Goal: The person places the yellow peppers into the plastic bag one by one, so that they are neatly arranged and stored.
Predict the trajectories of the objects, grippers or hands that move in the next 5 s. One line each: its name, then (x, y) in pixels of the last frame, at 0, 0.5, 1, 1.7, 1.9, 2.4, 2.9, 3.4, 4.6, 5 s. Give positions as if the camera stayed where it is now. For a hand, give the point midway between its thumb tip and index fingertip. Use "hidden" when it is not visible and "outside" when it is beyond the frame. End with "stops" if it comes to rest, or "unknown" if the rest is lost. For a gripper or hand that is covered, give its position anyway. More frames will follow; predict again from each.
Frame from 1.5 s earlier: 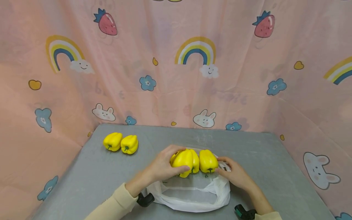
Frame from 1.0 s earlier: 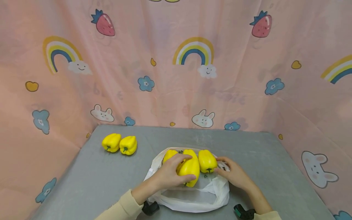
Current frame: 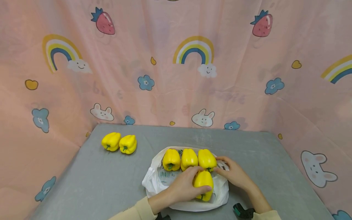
left hand: (212, 177) (213, 178) (214, 178) (202, 171) (196, 167) (181, 159) (168, 150) (154, 143) (135, 134) (135, 136)

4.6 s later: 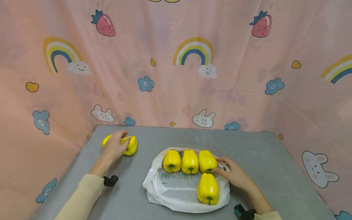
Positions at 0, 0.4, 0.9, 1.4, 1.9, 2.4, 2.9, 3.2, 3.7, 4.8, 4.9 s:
yellow bell pepper: (130, 145) (130, 145) (133, 146) (134, 147) (133, 146) (137, 147) (142, 146) (145, 145) (153, 148) (172, 164) (173, 165)
left hand: (135, 136) (135, 137) (141, 141) (143, 141) (142, 141) (145, 142) (151, 141) (154, 140) (161, 143) (181, 159) (183, 160)

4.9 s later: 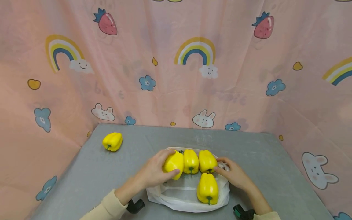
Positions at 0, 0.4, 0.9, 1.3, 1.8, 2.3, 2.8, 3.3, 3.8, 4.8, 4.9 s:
yellow bell pepper: (174, 165) (179, 173) (183, 182) (184, 185) (186, 185) stops
left hand: (183, 160) (188, 168) (192, 176) (193, 177) (194, 175) (195, 175) (187, 171) (174, 162) (161, 155) (133, 142) (131, 140)

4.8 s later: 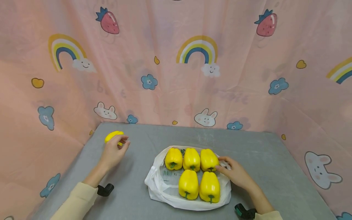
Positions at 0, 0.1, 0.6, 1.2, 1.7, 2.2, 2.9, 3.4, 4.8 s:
yellow bell pepper: (114, 138) (114, 138) (114, 138) (114, 138) (116, 140) (115, 140) (119, 142) (125, 143) (145, 147)
left hand: (135, 140) (133, 139) (124, 134) (120, 130) (122, 133) (123, 136) (128, 137) (134, 139) (155, 144)

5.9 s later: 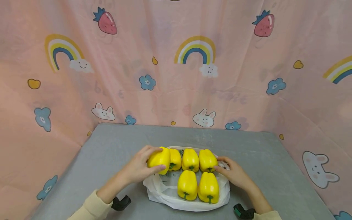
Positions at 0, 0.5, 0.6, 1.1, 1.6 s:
yellow bell pepper: (159, 161) (164, 172) (164, 174) (166, 183) (168, 181)
left hand: (170, 158) (174, 169) (174, 170) (176, 177) (178, 176)

